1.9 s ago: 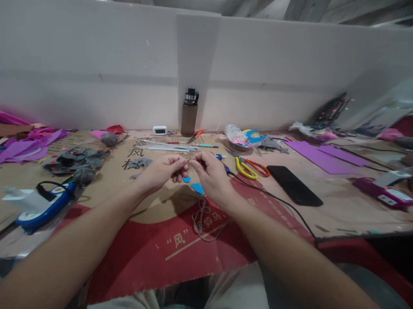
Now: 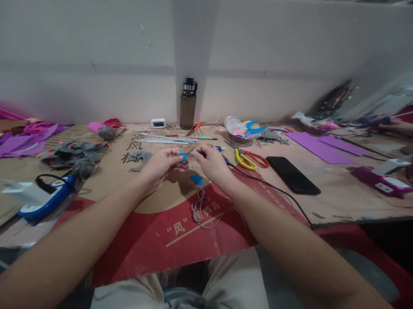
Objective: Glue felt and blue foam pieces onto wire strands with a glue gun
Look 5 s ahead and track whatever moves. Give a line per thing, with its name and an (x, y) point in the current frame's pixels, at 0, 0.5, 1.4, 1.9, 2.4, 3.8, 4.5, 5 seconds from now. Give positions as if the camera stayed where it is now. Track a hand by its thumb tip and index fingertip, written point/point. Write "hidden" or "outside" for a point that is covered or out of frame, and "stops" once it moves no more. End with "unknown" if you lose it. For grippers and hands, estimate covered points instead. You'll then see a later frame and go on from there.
gray yarn strand: (199, 204) (200, 204) (200, 204) (200, 204) (199, 201) (191, 200) stops
yellow and red handled scissors: (244, 156) (244, 156) (244, 156) (244, 156) (244, 156) (200, 153) (196, 160) (200, 156)
left hand: (186, 157)/(182, 157) (188, 155)/(188, 156) (191, 154)/(192, 150) (188, 150)/(186, 153) (180, 147)/(178, 150) (170, 149)/(168, 150) (170, 148)/(165, 148) (172, 145)/(170, 146)
right hand: (193, 151)/(194, 157) (194, 151)/(195, 156) (191, 150)/(196, 155) (188, 151)/(189, 159) (216, 158)/(218, 157) (205, 154)/(198, 140) (197, 161)/(189, 151) (200, 157)/(191, 148)

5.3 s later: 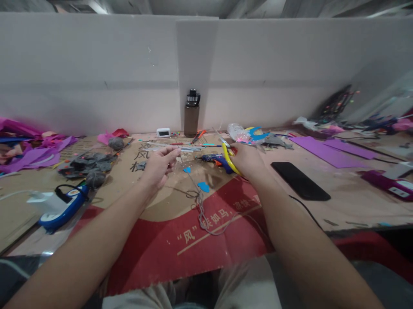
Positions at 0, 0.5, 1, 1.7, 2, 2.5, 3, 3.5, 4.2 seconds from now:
small rounded blue foam piece: (187, 170) (187, 170) (187, 170) (187, 170) (187, 170) (187, 170) (187, 170) (189, 168) (176, 153)
yellow and red handled scissors: (227, 154) (238, 162) (242, 163) (249, 165) stops
blue glue gun: (216, 160) (216, 160) (216, 160) (220, 161) (223, 161) (227, 156) (234, 148) (232, 148) (203, 149)
left hand: (183, 151)/(180, 153) (194, 169)/(189, 168) (184, 177)/(181, 183) (188, 165)/(179, 172) (182, 161)/(185, 161) (186, 162)/(185, 176) (186, 166)/(187, 166) (187, 168)/(187, 167) (176, 154)/(172, 156)
right hand: (229, 154)/(227, 149) (242, 161)/(245, 159) unknown

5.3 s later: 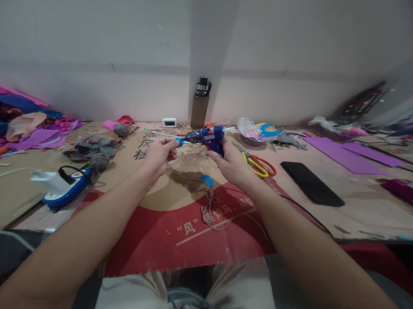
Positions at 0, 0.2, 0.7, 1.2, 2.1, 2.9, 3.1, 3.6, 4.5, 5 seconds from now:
gray yarn strand: (208, 205) (208, 205) (208, 205) (208, 205) (208, 205) (210, 208) (209, 207) (213, 204) (217, 199) (217, 199)
small rounded blue foam piece: (179, 142) (180, 142) (180, 142) (181, 142) (182, 143) (181, 142) (182, 143) (189, 150) (196, 155) (196, 155)
blue glue gun: (209, 136) (209, 137) (210, 137) (210, 136) (210, 155) stops
left hand: (181, 142)/(176, 143) (181, 143)/(177, 142) (182, 143)/(178, 141) (182, 143)/(178, 142) (182, 144)/(178, 142) (179, 143)/(176, 142) (181, 144)/(179, 143) (189, 150)/(185, 148) (197, 152)/(195, 152) (199, 153)/(197, 153)
right hand: (209, 151)/(208, 136) (209, 151)/(208, 135) (210, 151)/(208, 135) (210, 150)/(209, 134) (211, 156)/(209, 155) (193, 174)/(190, 176) (198, 161)/(196, 160) (203, 151)/(204, 153) (202, 153)/(203, 154) (202, 154)/(202, 155)

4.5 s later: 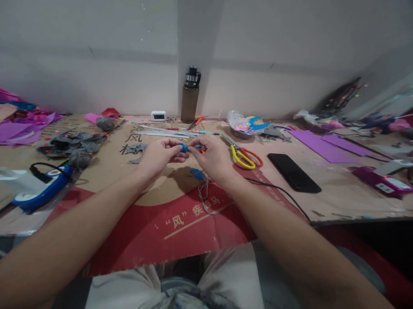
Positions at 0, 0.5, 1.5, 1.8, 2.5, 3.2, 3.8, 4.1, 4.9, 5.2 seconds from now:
left hand: (185, 146)/(183, 146) (187, 147)/(185, 147) (189, 149)/(186, 149) (189, 148)/(186, 150) (189, 149)/(186, 151) (189, 151)/(186, 152) (187, 149)/(183, 153) (188, 150)/(186, 152) stops

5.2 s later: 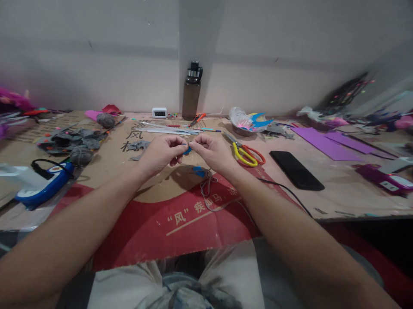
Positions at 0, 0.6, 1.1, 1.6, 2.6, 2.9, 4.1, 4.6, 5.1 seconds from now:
gray yarn strand: (206, 189) (207, 189) (206, 188) (206, 189) (161, 187) (161, 187) (163, 186) (166, 187) (166, 188)
small rounded blue foam piece: (187, 150) (190, 153) (185, 151) (183, 146) (136, 109) (159, 118) (165, 128) (178, 137) (190, 145)
blue glue gun: hidden hidden hidden hidden hidden (203, 145) (203, 120) (204, 125) (205, 124)
left hand: (190, 147)/(188, 151) (194, 149)/(193, 151) (191, 147)/(188, 151) (188, 142)/(186, 145) (133, 103)/(135, 105) (155, 113)/(157, 114) (165, 124)/(165, 126) (191, 141)/(190, 143) (191, 143)/(190, 145)
right hand: (190, 143)/(194, 149) (191, 144)/(195, 150) (189, 146)/(191, 146) (189, 145)/(190, 153) (187, 145)/(180, 155) (207, 149)/(211, 146) (196, 138)/(196, 130) (188, 143)/(195, 135) (193, 140)/(199, 137)

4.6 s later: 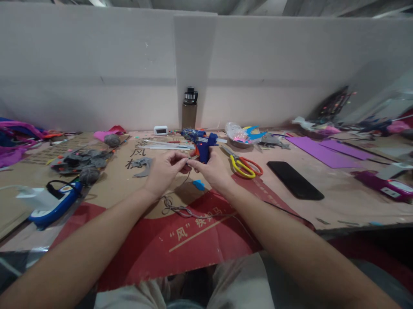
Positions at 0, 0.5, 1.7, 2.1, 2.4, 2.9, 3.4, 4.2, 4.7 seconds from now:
small rounded blue foam piece: (178, 154) (190, 161) (167, 142) stops
left hand: (191, 158)/(190, 160) (190, 159)/(190, 161) (167, 141)/(167, 141) stops

